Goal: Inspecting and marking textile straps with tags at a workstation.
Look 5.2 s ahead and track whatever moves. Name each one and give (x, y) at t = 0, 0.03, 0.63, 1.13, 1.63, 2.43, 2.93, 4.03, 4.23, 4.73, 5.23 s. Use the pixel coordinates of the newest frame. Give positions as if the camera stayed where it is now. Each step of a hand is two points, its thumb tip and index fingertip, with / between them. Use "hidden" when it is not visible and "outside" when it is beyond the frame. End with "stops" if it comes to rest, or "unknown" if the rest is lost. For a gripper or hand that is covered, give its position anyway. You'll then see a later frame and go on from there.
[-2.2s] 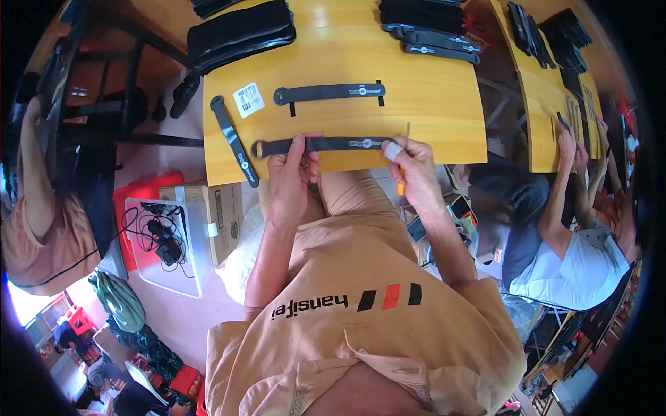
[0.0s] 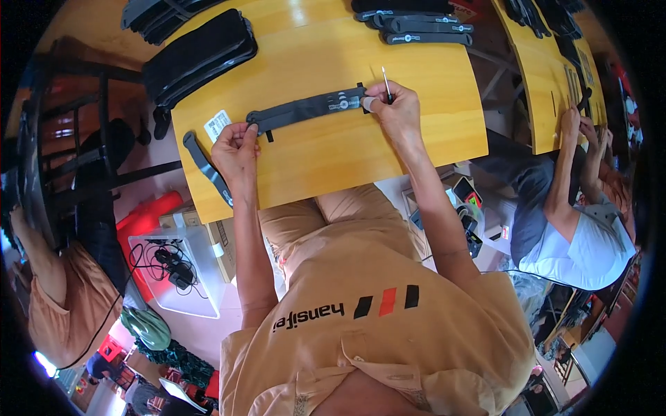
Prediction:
stack of dark gray logo straps: (207, 168) (207, 168) (207, 168) (207, 168) (207, 168) (207, 168) (207, 168) (207, 168) (207, 168) (207, 168) (215, 190)
orange-handled pick tool: (388, 92) (388, 92) (388, 92) (387, 91) (384, 92) (383, 89) (384, 83) (347, 124) (371, 117) (406, 123) (378, 159)
left hand: (254, 126)/(251, 127) (254, 126)/(251, 127) (255, 125)/(252, 125) (255, 124)/(250, 126) (253, 123)/(250, 126) (251, 120)/(246, 123) (253, 122)/(235, 121) (322, 145)/(308, 108) (324, 145)/(310, 107) (239, 164)/(214, 153) (235, 188)/(227, 188)
right hand: (366, 101)/(368, 97) (366, 101)/(368, 97) (367, 100)/(369, 96) (367, 99)/(369, 96) (366, 99)/(368, 95) (365, 97)/(368, 95) (366, 96)/(369, 93) (354, 127)/(340, 102) (372, 121)/(361, 98) (409, 120)/(404, 101) (323, 197)/(316, 178)

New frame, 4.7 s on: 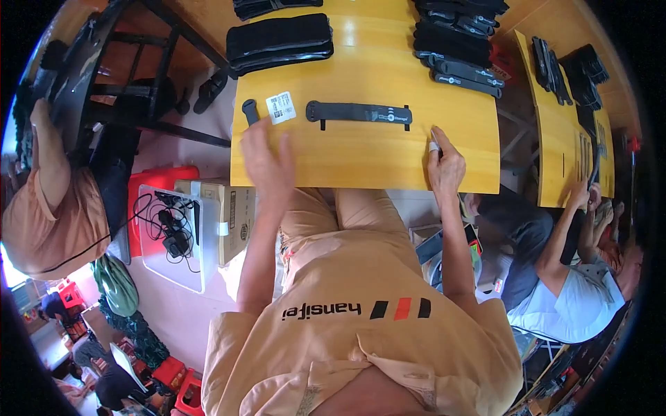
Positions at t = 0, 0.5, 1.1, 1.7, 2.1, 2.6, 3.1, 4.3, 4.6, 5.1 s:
stack of dark gray logo straps: (254, 125) (256, 157) (270, 151) (253, 146) (250, 150) (252, 178) (308, 225) (284, 138) (291, 138) (315, 157)
orange-handled pick tool: (434, 149) (408, 168) (358, 203) (350, 189) (350, 188) (349, 181) (341, 180) hidden hidden (380, 198)
left hand: (289, 138)/(271, 121) (275, 161)/(267, 160) (301, 159)/(308, 152) (305, 156)/(302, 145) (310, 160)/(302, 145) (327, 168)/(312, 146) (330, 174)/(319, 158) (324, 167)/(324, 173) (324, 185)/(329, 185) (330, 194)/(333, 204)
right hand: (437, 147)/(437, 130) (352, 191)/(350, 173) (345, 170)/(337, 155) (353, 188)/(338, 151) (350, 187)/(337, 154) (349, 179)/(337, 149) (338, 177)/(330, 149) (351, 186)/(332, 168) (357, 203)/(326, 179) (353, 206)/(346, 188)

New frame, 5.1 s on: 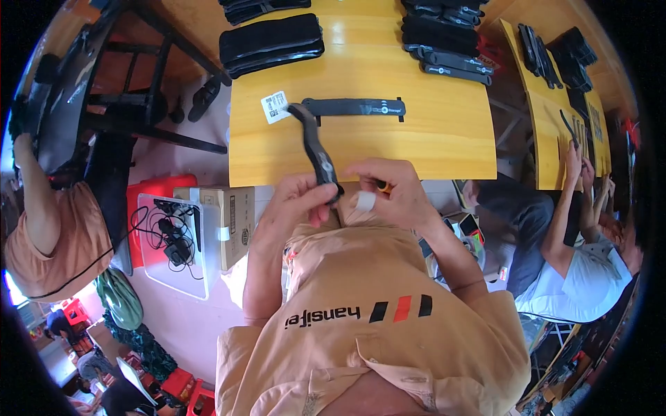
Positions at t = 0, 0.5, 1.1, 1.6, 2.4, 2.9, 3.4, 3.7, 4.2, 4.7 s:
stack of dark gray logo straps: (314, 149) (366, 183) (391, 227) (257, 159) (254, 144) stops
dark gray logo strap: hidden hidden (485, 151) (503, 105) (346, 170) (350, 169) (326, 161) (347, 156) (350, 122) (352, 115)
orange-handled pick tool: (381, 186) (396, 220) (512, 155) (542, 146) (408, 220) (422, 178) (409, 164) (430, 162) (425, 127) (421, 116)
left hand: (331, 186)/(334, 196) (367, 229)/(368, 240) (327, 266)/(327, 278) (261, 191)/(271, 208) (347, 155)/(371, 167) (336, 155)/(352, 158) (325, 147)/(341, 147) (309, 150)/(315, 144) (302, 123)/(303, 120) (308, 115)/(305, 115)
right hand: (355, 195)/(347, 178) (381, 235)/(388, 235) (543, 118)/(543, 125) (551, 123)/(543, 123) (401, 199)/(395, 182) (403, 174)/(398, 176) (391, 165)/(385, 160) (407, 158)/(403, 155) (405, 125)/(403, 125) (402, 117)/(404, 116)

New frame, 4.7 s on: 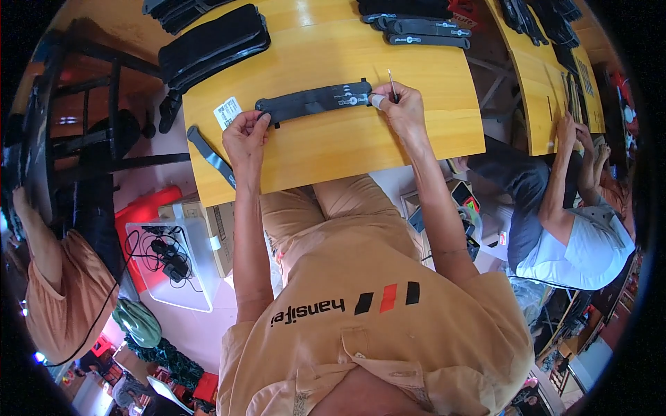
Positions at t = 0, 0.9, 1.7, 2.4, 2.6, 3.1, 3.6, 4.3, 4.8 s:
orange-handled pick tool: (393, 94) (392, 90) (392, 90) (391, 90) (392, 90) (391, 88) (390, 92) (381, 96) (380, 87)
left hand: (266, 115)/(264, 115) (263, 116)/(259, 117) (263, 115)/(259, 117) (263, 114)/(259, 116) (263, 115)/(259, 117) (263, 112)/(260, 115) (266, 114)/(258, 118) (264, 115)/(252, 115) (253, 110)/(247, 107)

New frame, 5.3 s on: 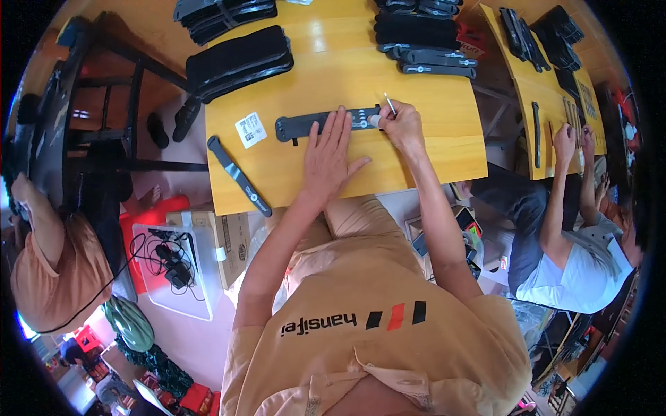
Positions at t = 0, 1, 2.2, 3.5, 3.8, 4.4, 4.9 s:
stack of dark gray logo straps: (237, 176) (241, 175) (245, 178) (241, 184) (253, 171) (243, 171) (253, 151)
orange-handled pick tool: (392, 109) (421, 141) (338, 204) (341, 205) hidden hidden hidden
left hand: (366, 157)/(347, 114) (254, 180)/(232, 178) (281, 176)/(286, 167) (302, 188)/(292, 172) (304, 191)/(298, 173) (310, 189)/(299, 173) (312, 181)/(310, 174)
right hand: (372, 119)/(383, 122) (403, 135)/(403, 143) (345, 204)/(326, 173) (349, 204)/(323, 180) (357, 205)/(326, 188) (343, 207)/(323, 183) (347, 202)/(321, 179)

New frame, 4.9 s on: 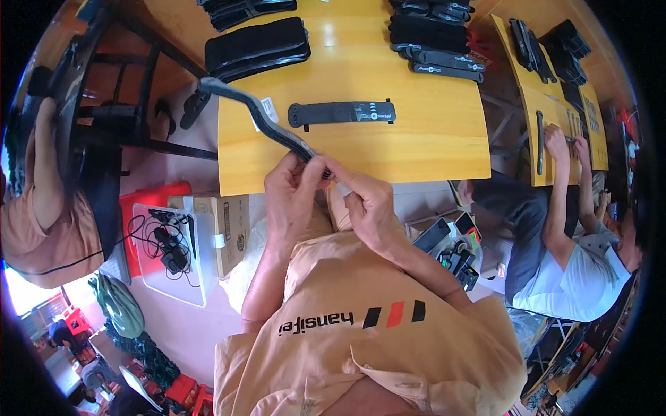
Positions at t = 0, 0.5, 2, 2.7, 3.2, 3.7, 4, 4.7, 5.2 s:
stack of dark gray logo straps: (268, 126) (269, 132) (305, 150) (334, 178) (347, 163) (354, 172) (357, 221) (294, 220) (300, 186)
orange-handled pick tool: hidden hidden (360, 200) (386, 217) (382, 209) (379, 202) (471, 190) (430, 173) (319, 250)
left hand: (323, 162)/(321, 156) (325, 174)/(326, 179) (325, 199)/(326, 220) (345, 245)/(349, 258) (347, 222)/(344, 239) (343, 215)/(344, 240) (307, 255)/(295, 274) (269, 258)/(265, 281) (296, 236)/(301, 255)
right hand: (355, 187)/(332, 160) (343, 190)/(326, 166) (335, 209)/(344, 198) (363, 244)/(379, 253) (356, 226)/(362, 238) (359, 214)/(359, 228) (503, 128)/(487, 128) (405, 178)/(401, 172) (312, 257)/(318, 243)

